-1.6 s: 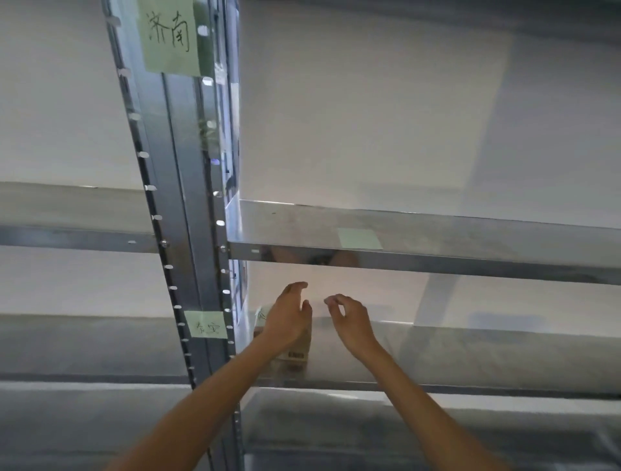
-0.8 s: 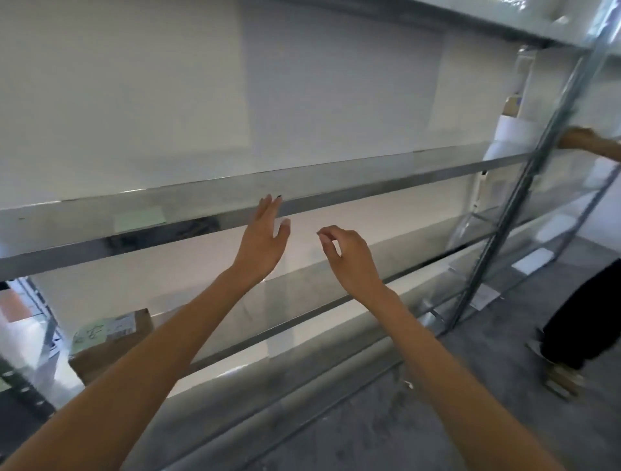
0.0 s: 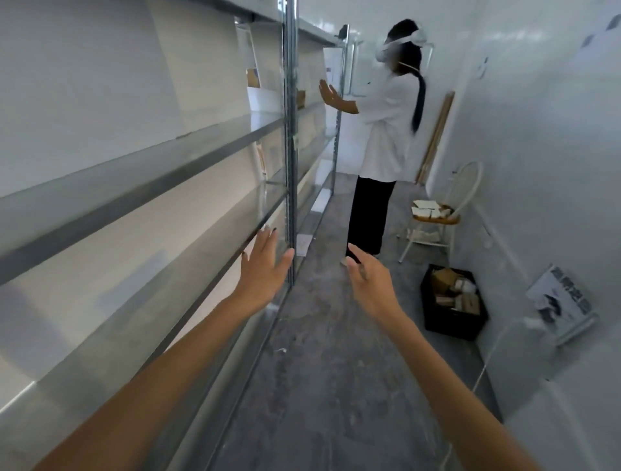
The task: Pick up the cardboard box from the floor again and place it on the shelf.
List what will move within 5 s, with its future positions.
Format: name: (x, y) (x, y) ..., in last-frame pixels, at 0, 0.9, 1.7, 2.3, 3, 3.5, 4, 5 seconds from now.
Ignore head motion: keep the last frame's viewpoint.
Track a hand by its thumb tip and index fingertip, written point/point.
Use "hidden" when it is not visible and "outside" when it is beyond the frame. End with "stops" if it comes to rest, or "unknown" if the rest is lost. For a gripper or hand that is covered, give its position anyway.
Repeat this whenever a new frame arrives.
left hand: (289, 248)/(275, 228) (363, 216)/(349, 203) (370, 193)/(358, 184) (397, 181)/(384, 176) (382, 167)/(374, 166) (377, 168)/(371, 169) (377, 169)/(372, 171) (359, 184)/(358, 188)
right hand: (347, 258)/(348, 245) (428, 224)/(433, 218) (415, 202)/(417, 200) (432, 187)/(434, 183) (410, 176)/(411, 179) (404, 177)/(402, 182) (400, 181)/(398, 187) (385, 199)/(385, 203)

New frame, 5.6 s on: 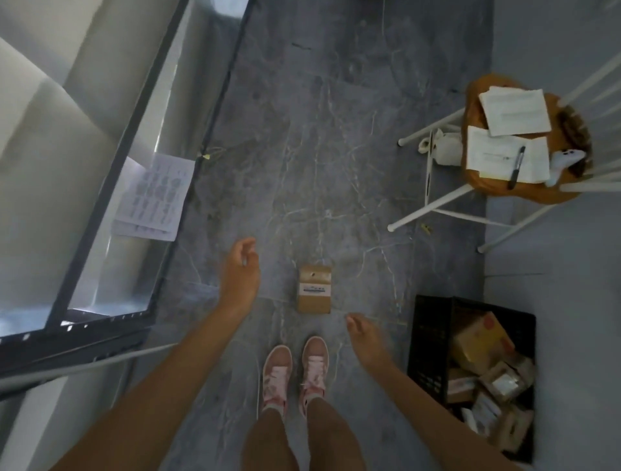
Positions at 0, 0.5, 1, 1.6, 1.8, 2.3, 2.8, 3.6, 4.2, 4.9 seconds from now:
brown cardboard box with white-and-blue tape and green note: (314, 289) (315, 291) (324, 283) (368, 175) outside hidden hidden hidden hidden hidden
left hand: (251, 248)/(253, 239) (300, 279)/(292, 273) (304, 282)/(312, 274) (324, 143)/(328, 129) outside unknown
right hand: (352, 319)/(345, 326) (332, 286)/(332, 283) (341, 275)/(337, 265) (451, 165)/(441, 142) outside unknown

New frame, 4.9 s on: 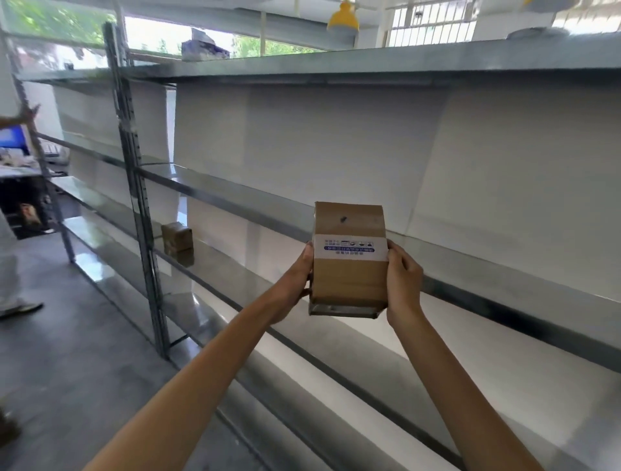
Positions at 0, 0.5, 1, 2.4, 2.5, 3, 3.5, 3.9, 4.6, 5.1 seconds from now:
brown cardboard box with white-and-blue tape and green note: (349, 258) (337, 251) (331, 243) (207, 185) (207, 183) (223, 167) (225, 158) (219, 152) (222, 153) (227, 153)
left hand: (312, 239)/(331, 241) (308, 233)/(321, 236) (303, 226)/(312, 229) (181, 170)/(203, 178) (182, 167)/(203, 176) (204, 156)/(220, 162) (210, 152)/(228, 159) (212, 152)/(216, 144) (212, 150)/(234, 150) (219, 155)/(227, 146)
right hand: (395, 248)/(381, 239) (378, 239)/(362, 233) (370, 235)/(356, 228) (225, 178)/(225, 176) (223, 177)/(225, 175) (238, 163)/(243, 161) (223, 157)/(241, 145) (206, 159)/(241, 148) (205, 164)/(218, 146) (215, 160)/(239, 151)

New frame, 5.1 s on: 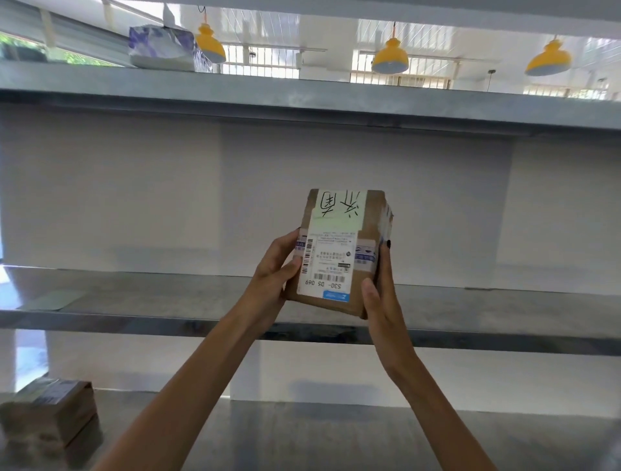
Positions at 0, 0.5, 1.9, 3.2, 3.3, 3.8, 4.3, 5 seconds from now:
brown cardboard box with white-and-blue tape and green note: (339, 251) (362, 258) (345, 253) (331, 269) (328, 268) (274, 264) (146, 256) outside
left hand: (300, 255)/(303, 233) (326, 274)/(322, 233) (298, 259)/(286, 256) (293, 267)/(302, 253) (295, 267)/(299, 251) (241, 264)/(245, 246) (99, 260)/(105, 256) outside
right hand: (357, 275)/(374, 244) (377, 283)/(386, 259) (376, 280)/(384, 263) (364, 264)/(367, 239) (361, 266)/(366, 238) (309, 257)/(312, 234) (186, 250)/(192, 226) outside/(1, 239)

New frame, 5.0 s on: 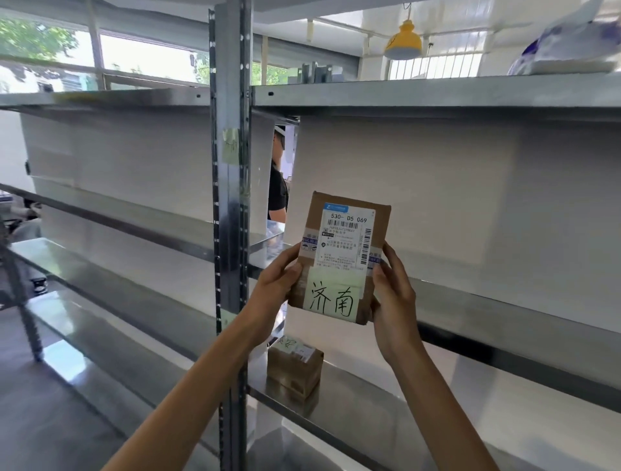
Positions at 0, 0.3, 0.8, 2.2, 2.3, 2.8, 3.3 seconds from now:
brown cardboard box with white-and-blue tape and green note: (340, 257) (323, 241) (318, 217) (285, 208) (285, 218) (288, 250) (289, 244)
left hand: (299, 264)/(309, 244) (283, 248)/(292, 228) (285, 224)/(293, 208) (262, 209)/(272, 199) (266, 209)/(270, 199) (285, 230)/(280, 229) (282, 223)/(281, 230)
right hand: (375, 263)/(380, 240) (353, 247)/(356, 227) (341, 222)/(344, 206) (311, 212)/(313, 200) (314, 214)/(313, 210) (301, 238)/(297, 238) (291, 234)/(299, 232)

